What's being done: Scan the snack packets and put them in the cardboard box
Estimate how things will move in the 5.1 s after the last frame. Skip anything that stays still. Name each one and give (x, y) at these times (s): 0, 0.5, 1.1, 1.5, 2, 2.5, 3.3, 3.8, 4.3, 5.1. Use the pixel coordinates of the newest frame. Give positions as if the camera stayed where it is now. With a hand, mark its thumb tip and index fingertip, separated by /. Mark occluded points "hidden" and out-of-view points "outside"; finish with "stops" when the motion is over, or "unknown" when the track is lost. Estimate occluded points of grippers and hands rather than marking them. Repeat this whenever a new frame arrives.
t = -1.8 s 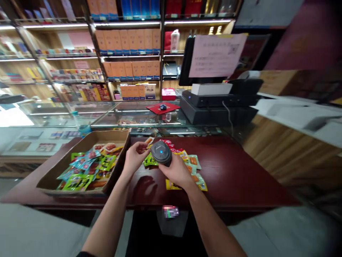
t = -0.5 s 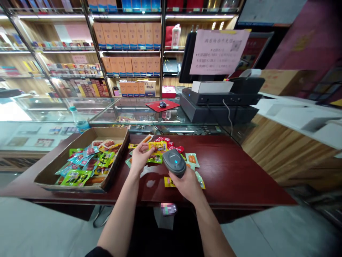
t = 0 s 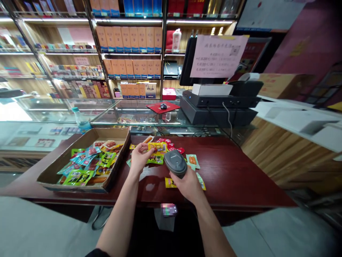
gray handheld barcode scanner: (175, 163) (177, 160) (189, 162) (189, 167) (180, 170) (177, 171) (176, 168) (179, 167) (195, 171) (191, 173)
small yellow snack packet: (158, 148) (96, 140) hidden hidden hidden hidden hidden hidden hidden hidden
green snack packet: hidden (153, 158) (153, 158) (157, 157) (162, 155) (163, 154) (122, 134) hidden hidden hidden
left hand: (157, 148)/(150, 147) (92, 137)/(85, 138) (147, 150)/(145, 148) (157, 160)/(153, 151) (160, 156)/(157, 153) (161, 155)/(156, 152) (123, 137)/(117, 134) (132, 139)/(128, 137) (166, 151)/(165, 148) (168, 155)/(165, 146)
right hand: (172, 171)/(172, 168) (172, 169)/(173, 167) (185, 172)/(185, 166) (186, 176)/(185, 170) (176, 180)/(175, 174) (175, 181)/(174, 176) (173, 177)/(173, 175) (175, 177)/(176, 174) (191, 180)/(190, 174) (188, 181)/(187, 179)

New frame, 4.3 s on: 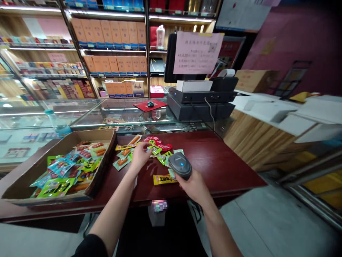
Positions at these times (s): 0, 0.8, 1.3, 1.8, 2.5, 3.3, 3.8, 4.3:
gray handheld barcode scanner: (180, 165) (177, 167) (168, 169) (162, 171) (163, 171) (170, 166) (183, 166) (185, 168)
green snack packet: (154, 150) (153, 147) (148, 157) (146, 156) (134, 150) hidden hidden hidden
left hand: (153, 148)/(152, 145) (156, 152)/(152, 143) (148, 156)/(142, 154) (145, 155)/(141, 155) (133, 149)/(129, 148) (128, 146)/(124, 143) (160, 155)/(161, 153) (169, 153)/(164, 156)
right hand: (177, 174)/(176, 169) (174, 176)/(174, 174) (167, 179)/(166, 175) (161, 183)/(158, 177) (160, 180)/(160, 177) (166, 176)/(167, 175) (179, 175)/(178, 174) (182, 177)/(180, 172)

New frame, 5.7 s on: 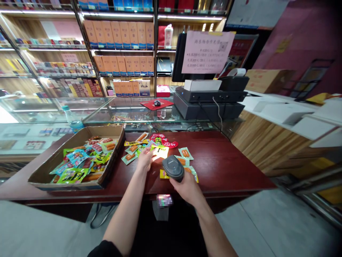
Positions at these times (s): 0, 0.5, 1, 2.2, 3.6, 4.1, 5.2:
gray handheld barcode scanner: (173, 168) (169, 165) (171, 165) (196, 166) (170, 168) (171, 166) (201, 169)
green snack packet: (160, 151) (120, 135) hidden hidden hidden hidden hidden
green snack packet: (183, 161) (183, 161) (183, 161) (177, 152) (129, 137) hidden hidden
left hand: (158, 148)/(153, 149) (121, 131)/(116, 133) (123, 133)/(119, 133) (175, 153)/(175, 155) (132, 137)/(128, 135) (124, 133)/(120, 131) (183, 161)/(184, 157)
right hand: (171, 177)/(169, 173) (167, 175)/(166, 173) (168, 173)/(168, 173) (192, 174)/(191, 171) (168, 177)/(169, 176) (169, 175)/(169, 175) (198, 177)/(196, 173)

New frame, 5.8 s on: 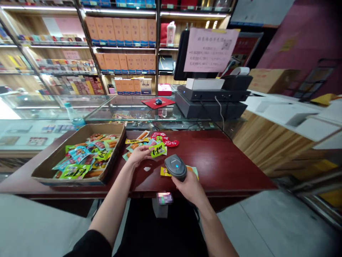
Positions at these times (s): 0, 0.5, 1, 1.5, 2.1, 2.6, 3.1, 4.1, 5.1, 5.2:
gray handheld barcode scanner: (176, 167) (168, 168) (167, 168) (174, 167) (201, 168) (191, 167) (185, 168) (184, 169) (174, 163) (175, 163)
green snack packet: (158, 150) (154, 152) (129, 137) hidden hidden hidden hidden hidden hidden hidden
green snack packet: (193, 171) (193, 171) (193, 171) (193, 171) (189, 169) (164, 150) (165, 148) (172, 151) (98, 129) hidden
long yellow snack packet: (167, 172) (167, 172) (167, 172) (167, 172) (181, 174) (163, 158) (156, 160) stops
left hand: (155, 150)/(152, 149) (149, 151)/(146, 151) (125, 137)/(123, 136) (138, 141)/(134, 139) (187, 180)/(191, 169) (164, 161)/(163, 156) (166, 147)/(160, 145) (171, 151)/(165, 149) (105, 129)/(99, 128) (116, 133)/(111, 132)
right hand: (174, 176)/(173, 173) (168, 178)/(167, 174) (165, 177)/(166, 176) (172, 176)/(172, 174) (196, 175)/(195, 173) (188, 175)/(187, 173) (182, 177)/(181, 174) (182, 178)/(180, 173) (170, 172)/(171, 171) (172, 172)/(172, 171)

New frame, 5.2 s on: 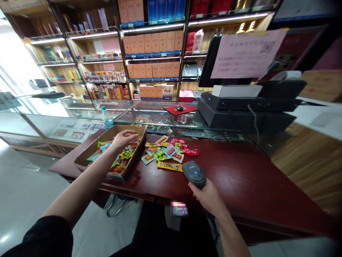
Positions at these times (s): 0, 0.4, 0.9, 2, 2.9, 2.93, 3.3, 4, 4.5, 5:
gray handheld barcode scanner: (194, 173) (210, 180) (211, 181) (203, 183) (201, 180) (201, 180) (208, 184) stops
long yellow snack packet: (170, 166) (170, 166) (179, 167) (176, 165) hidden hidden hidden hidden hidden hidden
light blue snack packet: (170, 151) (170, 151) (170, 151) (170, 151) (170, 151) (170, 151) (172, 151) (180, 158) (182, 161) (182, 161)
left hand: (140, 135)/(135, 134) (180, 159)/(177, 156) (172, 166)/(169, 161) (170, 165)/(167, 161) (151, 141)/(151, 137) (154, 142)/(154, 138) (175, 155)/(176, 149) (183, 157)/(181, 156) (185, 161)/(180, 157) (183, 162)/(179, 157)
right hand: (190, 183)/(191, 182) (206, 189)/(206, 186) (207, 190)/(206, 188) (201, 194)/(199, 192) (197, 189)/(197, 188) (198, 190)/(198, 189) (206, 194)/(204, 191) (202, 194)/(201, 190) stops

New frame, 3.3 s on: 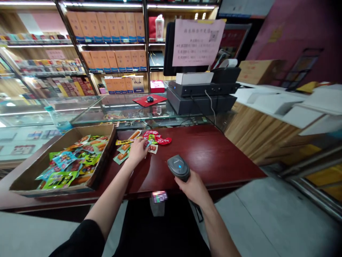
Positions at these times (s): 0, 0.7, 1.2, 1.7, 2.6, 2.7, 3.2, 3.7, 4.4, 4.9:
gray handheld barcode scanner: (178, 167) (177, 168) (176, 168) (176, 168) (166, 168) (166, 168) (160, 167) (170, 166) (191, 169) (181, 167)
light blue snack packet: (146, 144) (153, 149) (155, 152) (155, 152) (143, 150) (142, 150) hidden hidden hidden hidden
left hand: (149, 147)/(149, 142) (155, 148)/(153, 147) (157, 152)/(153, 148) (155, 153)/(151, 148) (139, 152)/(139, 147) (139, 153)/(138, 148) (77, 126)/(70, 123) (135, 140)/(131, 137) (165, 140)/(157, 135) (159, 140)/(154, 138)
right hand: (177, 177)/(176, 175) (174, 178)/(173, 174) (174, 179)/(173, 175) (174, 179)/(173, 176) (163, 180)/(163, 176) (163, 180)/(162, 177) (157, 179)/(156, 177) (166, 177)/(165, 173) (187, 178)/(185, 175) (177, 176)/(177, 175)

